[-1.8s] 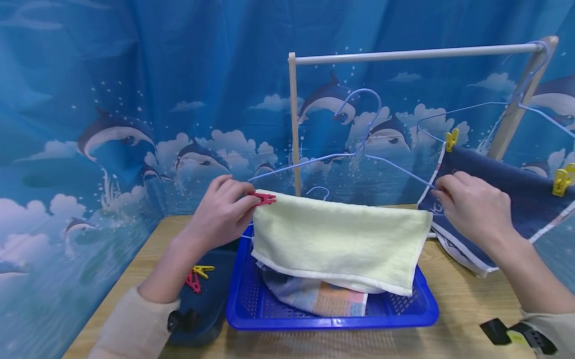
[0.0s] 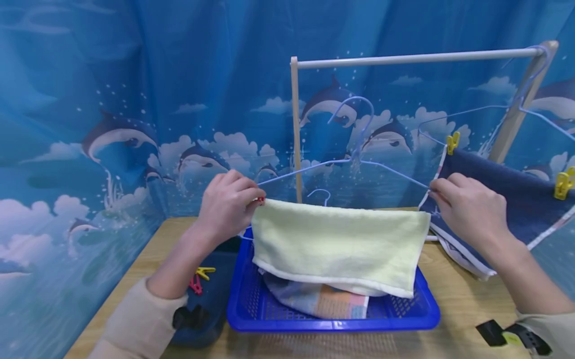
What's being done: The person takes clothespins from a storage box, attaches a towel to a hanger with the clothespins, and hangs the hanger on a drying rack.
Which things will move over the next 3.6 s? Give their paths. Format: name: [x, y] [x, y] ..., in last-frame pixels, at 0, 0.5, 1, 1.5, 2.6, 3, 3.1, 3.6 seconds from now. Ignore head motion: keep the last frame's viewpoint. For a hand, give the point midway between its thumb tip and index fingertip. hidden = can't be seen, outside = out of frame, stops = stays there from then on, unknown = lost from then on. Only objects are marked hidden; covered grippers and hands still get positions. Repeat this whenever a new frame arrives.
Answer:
left hand: [262, 200] [264, 201] [263, 203] [263, 202] [215, 242] stops

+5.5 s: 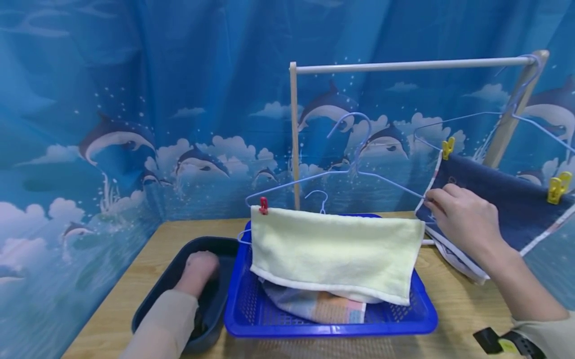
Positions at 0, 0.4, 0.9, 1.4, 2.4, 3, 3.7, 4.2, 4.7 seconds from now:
yellow clothespin: hidden hidden hidden hidden hidden hidden hidden [267, 215] [300, 241]

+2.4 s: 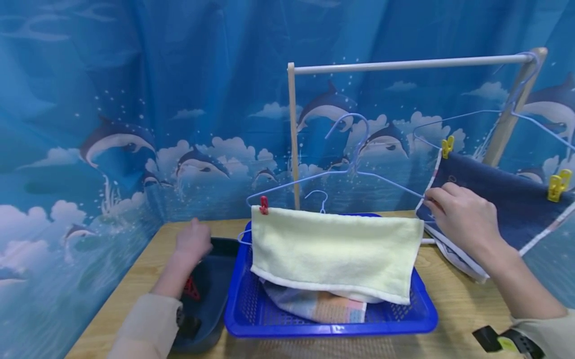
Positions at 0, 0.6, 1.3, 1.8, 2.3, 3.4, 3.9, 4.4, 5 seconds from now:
yellow clothespin: hidden hidden hidden [265, 215] [298, 241] [347, 231] [358, 218] [363, 208] [373, 203]
left hand: [204, 245] [216, 230] [241, 225] [277, 233] [304, 238] [351, 228] [363, 221] [368, 212] [377, 209]

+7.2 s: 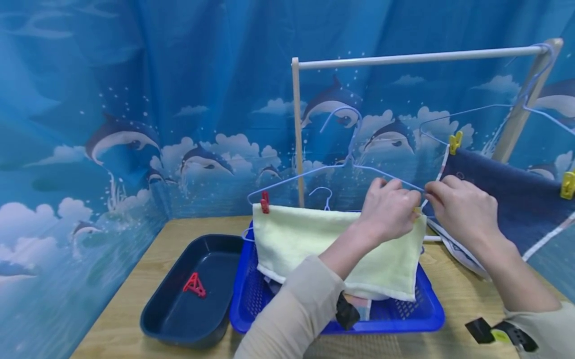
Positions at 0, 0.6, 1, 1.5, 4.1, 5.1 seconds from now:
left hand: [417, 210] [413, 212] [413, 213] [420, 210] [306, 180] [305, 181]

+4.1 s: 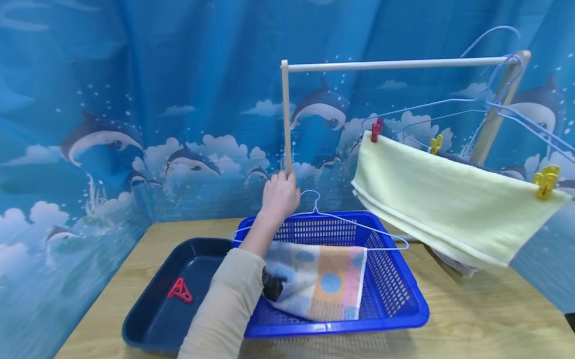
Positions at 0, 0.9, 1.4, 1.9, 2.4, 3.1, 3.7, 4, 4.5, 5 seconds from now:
yellow clothespin: hidden hidden hidden [508, 184] [514, 185] [523, 180] stops
pale yellow towel: hidden hidden hidden [449, 199] [453, 200] [465, 198] stops
left hand: [296, 181] [294, 182] [294, 184] [295, 182] [292, 188] [279, 211] [254, 233] [245, 250] [241, 262] [239, 263]

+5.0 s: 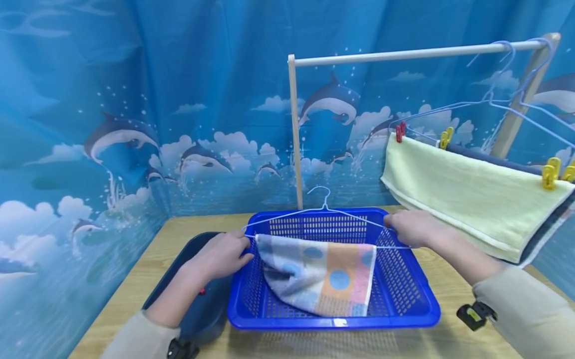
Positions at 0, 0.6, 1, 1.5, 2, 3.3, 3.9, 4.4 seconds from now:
light blue wire hanger: [325, 207] [329, 210] [330, 204] [325, 192] [325, 182] [351, 148] [357, 150] [356, 152]
multicolored polka-dot towel: [320, 275] [320, 276] [319, 276] [318, 274] [319, 267] [327, 232] [332, 234] [332, 234]
left hand: [247, 257] [247, 258] [247, 258] [247, 258] [248, 258] [211, 244] [202, 231] [209, 245]
right hand: [393, 232] [396, 231] [399, 229] [394, 224] [395, 216] [425, 191] [430, 195] [429, 196]

